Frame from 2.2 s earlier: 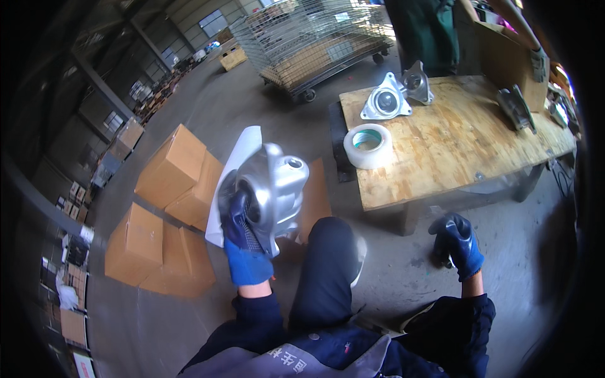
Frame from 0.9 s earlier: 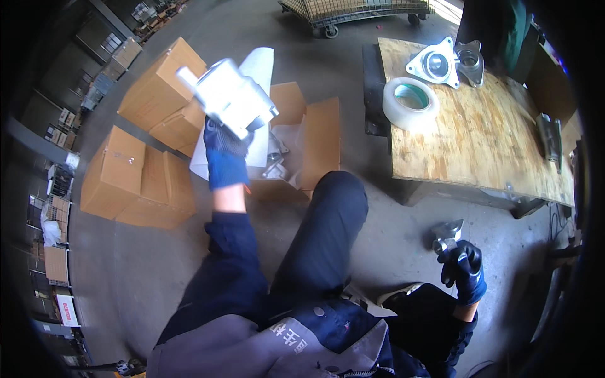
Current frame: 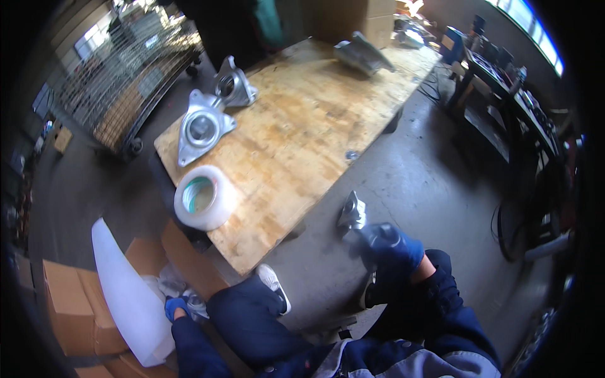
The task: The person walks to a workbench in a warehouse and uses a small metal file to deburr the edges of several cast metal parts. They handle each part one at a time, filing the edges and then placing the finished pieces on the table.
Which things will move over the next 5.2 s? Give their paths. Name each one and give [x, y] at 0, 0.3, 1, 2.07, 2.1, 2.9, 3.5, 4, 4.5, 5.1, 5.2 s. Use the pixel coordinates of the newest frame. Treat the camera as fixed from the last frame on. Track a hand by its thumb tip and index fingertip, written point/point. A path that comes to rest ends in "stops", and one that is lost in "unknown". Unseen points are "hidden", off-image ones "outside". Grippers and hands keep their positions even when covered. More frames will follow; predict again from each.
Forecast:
cast aluminum flanged housing: [353, 214] [353, 214] [351, 217] [295, 207] [293, 204] [286, 196] [273, 191] [270, 192] [278, 190] stops
small flat metal file: hidden [441, 140] [462, 163] [354, 169] [348, 166] [346, 182] [339, 191] [322, 210] [328, 208] [338, 194] [353, 183]
left hand: [178, 300]/[174, 300] [104, 217]/[97, 209] [358, 229]/[337, 206] [278, 234]/[295, 219] [274, 235]/[291, 220] [308, 224]/[301, 201] [264, 219]/[281, 204] [274, 232]/[287, 194] [294, 219]/[296, 184] [295, 198]/[291, 183] [291, 197]/[286, 181]
right hand: [366, 237]/[357, 247] [438, 144]/[427, 133] [462, 163]/[447, 156] [359, 183]/[338, 180] [353, 179]/[331, 181] [340, 191]/[331, 201] [334, 199]/[320, 207] [315, 224]/[309, 218] [323, 221]/[320, 227] [355, 201]/[329, 208] [366, 190]/[337, 197]

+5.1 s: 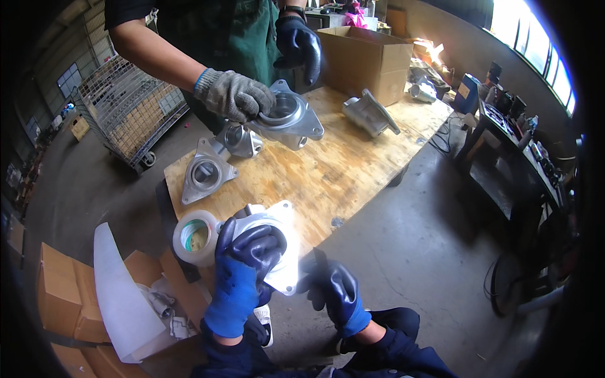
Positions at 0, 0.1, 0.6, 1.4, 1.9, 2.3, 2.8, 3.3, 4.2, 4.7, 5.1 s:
small flat metal file: [318, 259] [332, 252] [326, 264] [355, 234] [350, 229] [346, 228] [345, 234] [319, 274] [314, 287] stops
left hand: [278, 257]/[277, 245] [275, 256]/[274, 242] [272, 252]/[271, 236] [266, 248]/[271, 241] [272, 253]/[273, 242] [268, 253]/[270, 245] [275, 256]/[269, 241] [267, 253]/[258, 225] [275, 255]/[266, 232] [272, 259]/[264, 231] [269, 260]/[270, 243]
right hand: [330, 269]/[309, 268] [341, 261]/[318, 260] [344, 267]/[328, 266] [365, 243]/[359, 238] [361, 239]/[356, 231] [356, 238]/[352, 230] [356, 234]/[346, 238] [343, 283]/[331, 273] [335, 301]/[316, 283] [329, 309]/[321, 285] [329, 305]/[322, 284]

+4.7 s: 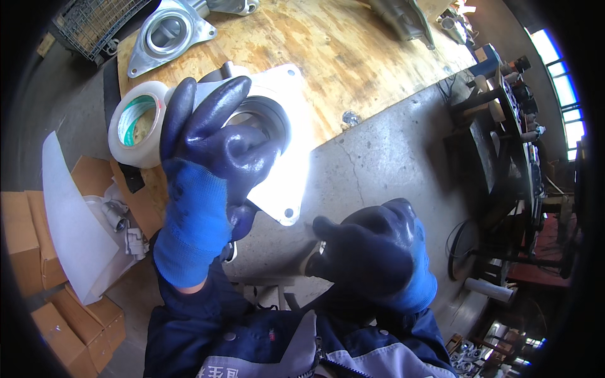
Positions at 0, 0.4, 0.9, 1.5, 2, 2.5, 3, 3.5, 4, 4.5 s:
left hand: [250, 161]/[242, 114] [244, 162]/[248, 134] [243, 167]/[240, 128] [237, 185]/[232, 145] [245, 159]/[246, 117] [208, 183]/[198, 155] [228, 157]/[227, 120] [219, 178]/[210, 144] [224, 176]/[217, 142] [209, 197]/[200, 172]
right hand: [329, 252]/[325, 215] [329, 244]/[325, 212] [327, 246]/[325, 218] [317, 255]/[320, 217] [322, 251]/[318, 214] [318, 252]/[325, 212] [311, 261]/[316, 216] [332, 248]/[315, 207] [322, 248]/[310, 214] [323, 245]/[317, 216]

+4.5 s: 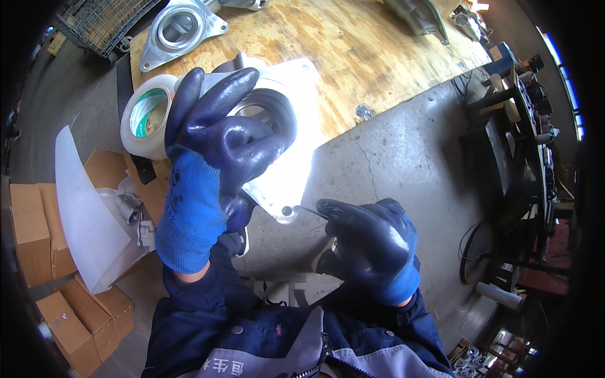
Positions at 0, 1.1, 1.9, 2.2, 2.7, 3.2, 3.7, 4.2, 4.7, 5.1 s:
cast aluminum flanged housing: [266, 127] [267, 127] [268, 126] [266, 125] [267, 126] [266, 126] [290, 93] [263, 151] [258, 151] [249, 149]
small flat metal file: [314, 212] [315, 210] [308, 215] [311, 211] [315, 207] [304, 221] [380, 156] [313, 176] [318, 159] [331, 166]
left hand: [222, 189]/[214, 164] [248, 162]/[247, 117] [244, 154]/[247, 110] [232, 168]/[230, 126] [233, 174]/[228, 133] [260, 145]/[250, 94] [296, 135]/[313, 82] [283, 202]/[287, 160] [229, 144]/[213, 70] [226, 137]/[194, 75]
right hand: [334, 240]/[329, 209] [338, 237]/[326, 203] [322, 256]/[328, 206] [321, 254]/[326, 203] [322, 246]/[327, 206] [321, 254]/[324, 217] [385, 175]/[366, 163] [322, 199]/[308, 172] [326, 179]/[315, 159] [342, 183]/[326, 161]

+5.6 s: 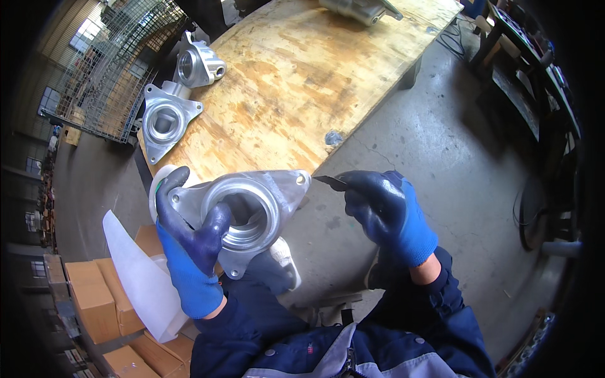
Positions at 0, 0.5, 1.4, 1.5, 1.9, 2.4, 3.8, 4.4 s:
small flat metal file: [330, 182] [330, 186] [328, 194] [333, 188] [317, 181] [309, 183] [326, 173] [325, 184]
right hand: [350, 203]/[342, 186] [352, 209]/[342, 191] [350, 214]/[339, 196] [352, 212]/[339, 190] [343, 207]/[323, 176] [343, 212]/[315, 182] [349, 197]/[331, 175] [345, 210]/[331, 184]

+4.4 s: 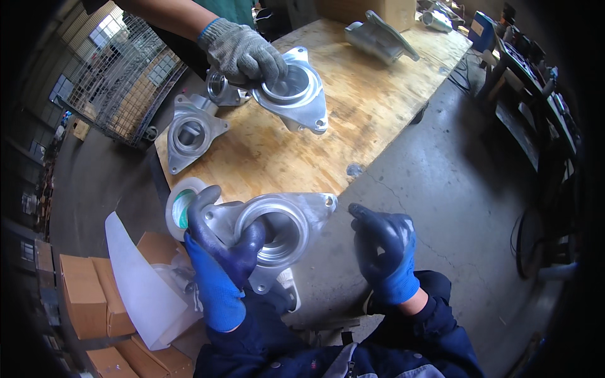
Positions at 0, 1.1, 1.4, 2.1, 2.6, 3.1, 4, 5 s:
small flat metal file: [347, 211] [358, 201] [356, 215] [345, 208] [351, 207] [350, 206] [339, 207] [340, 205]
right hand: [362, 235]/[354, 211] [377, 232]/[368, 202] [380, 237]/[366, 211] [370, 236]/[357, 209] [367, 225]/[361, 209] [369, 232]/[362, 206] [365, 230]/[354, 208] [365, 228]/[353, 208]

